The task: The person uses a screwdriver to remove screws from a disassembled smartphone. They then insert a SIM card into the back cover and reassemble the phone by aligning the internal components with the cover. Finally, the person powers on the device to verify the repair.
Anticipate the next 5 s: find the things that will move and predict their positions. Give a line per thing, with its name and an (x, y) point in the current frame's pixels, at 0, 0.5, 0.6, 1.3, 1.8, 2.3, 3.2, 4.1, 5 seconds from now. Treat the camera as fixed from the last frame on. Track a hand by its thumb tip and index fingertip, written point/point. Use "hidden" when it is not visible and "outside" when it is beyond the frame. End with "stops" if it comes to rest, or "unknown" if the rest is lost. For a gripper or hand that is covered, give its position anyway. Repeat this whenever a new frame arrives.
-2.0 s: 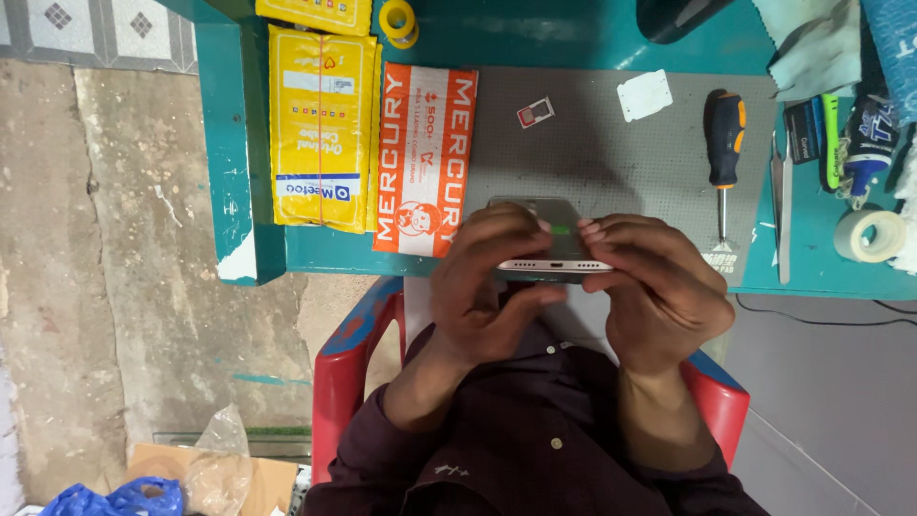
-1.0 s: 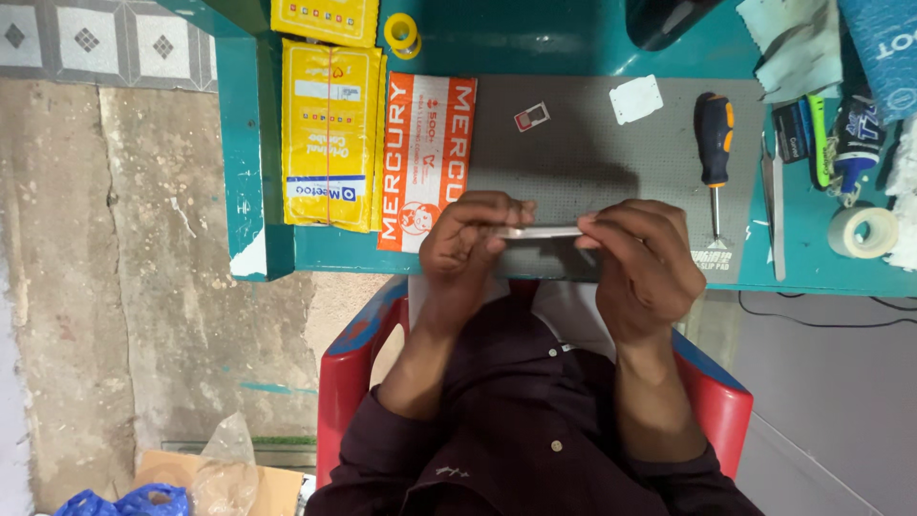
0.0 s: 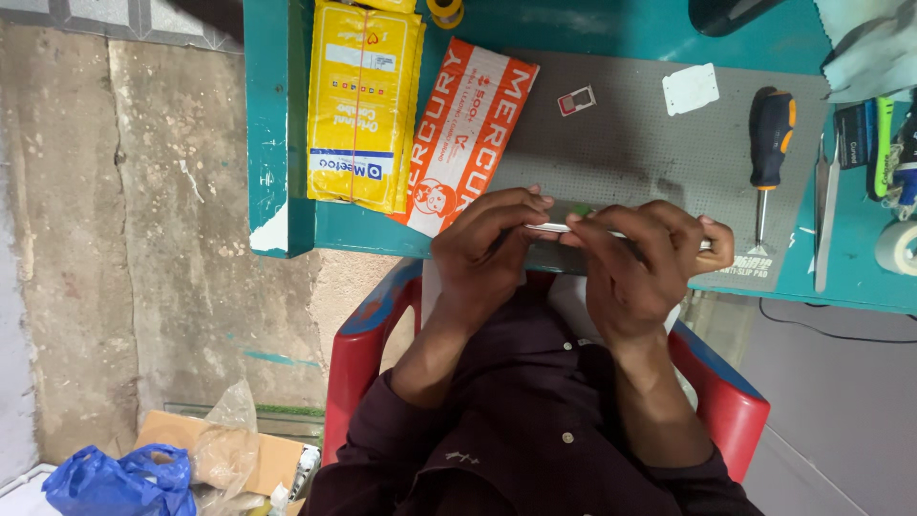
smartphone with silver edges: (580, 229) (584, 223) (601, 222) (623, 221) (628, 222) (604, 195) (603, 227) (614, 233) (610, 208)
left hand: (538, 220)/(539, 215) (545, 221)/(538, 208) (552, 222)/(546, 206) (575, 219)/(588, 214) (582, 219)/(586, 213) (563, 193)/(560, 185) (605, 254)/(605, 199) (598, 241)/(548, 158) (591, 211)/(599, 188)
right hand: (562, 230)/(577, 224) (608, 226)/(631, 212) (638, 221)/(662, 211) (639, 219)/(663, 213) (673, 218)/(685, 211) (673, 208)/(710, 165) (639, 251)/(670, 232) (637, 245)/(663, 236) (614, 210)/(627, 203)

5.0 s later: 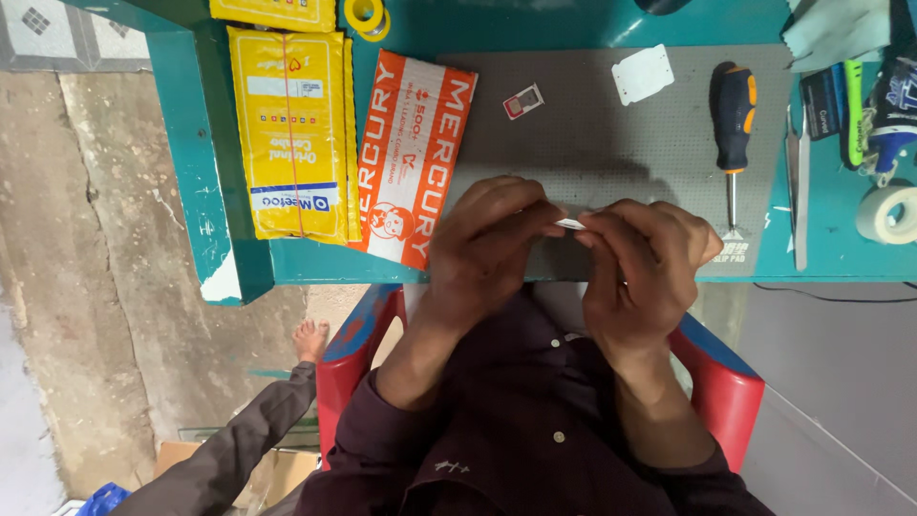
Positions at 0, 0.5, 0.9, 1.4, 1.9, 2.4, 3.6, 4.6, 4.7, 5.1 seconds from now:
smartphone with silver edges: (570, 225) (571, 216) (589, 228) (611, 233) (627, 237) (587, 229) (566, 248) (546, 229) stops
left hand: (551, 229)/(553, 210) (551, 217)/(555, 201) (588, 244)/(588, 217) (605, 237)/(604, 225) (606, 239)/(605, 223) (517, 217)/(527, 184) (509, 246)/(529, 187) (450, 167)/(580, 170) stops
right hand: (575, 226)/(587, 218) (584, 220)/(587, 211) (627, 230)/(642, 219) (635, 229)/(654, 232) (671, 233)/(684, 233) (617, 258)/(638, 237) (598, 257)/(637, 226) (567, 241)/(623, 190) (571, 244)/(621, 187) (578, 249)/(620, 187)

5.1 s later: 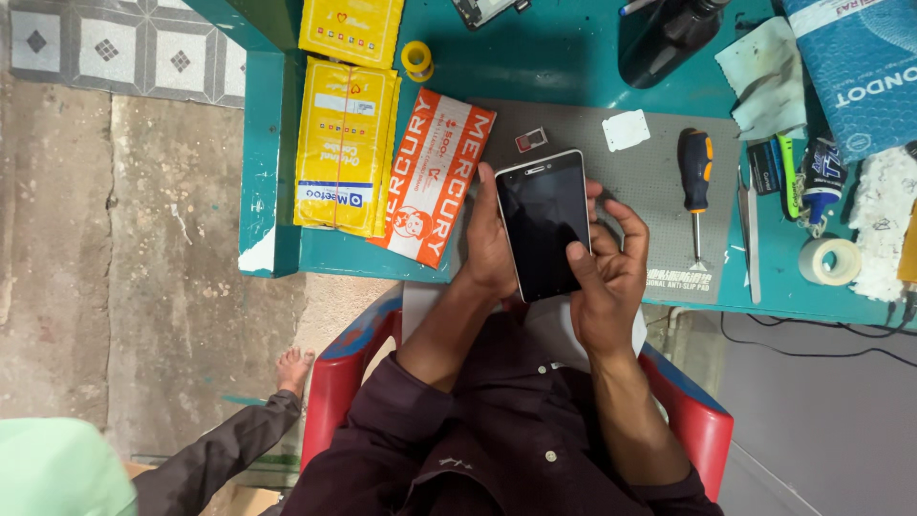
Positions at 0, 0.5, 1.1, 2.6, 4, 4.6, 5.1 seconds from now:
smartphone with silver edges: (546, 226) (549, 234) (562, 247) (558, 246) (538, 256) stops
left hand: (473, 167)/(576, 179) (481, 169)/(586, 180) (516, 173)/(598, 219) (511, 172)/(601, 222) (497, 160)/(602, 190) stops
right hand: (574, 247)/(608, 204) (589, 246)/(622, 206) (620, 204)/(578, 216) (635, 212)/(586, 225) (582, 259)/(576, 211) stops

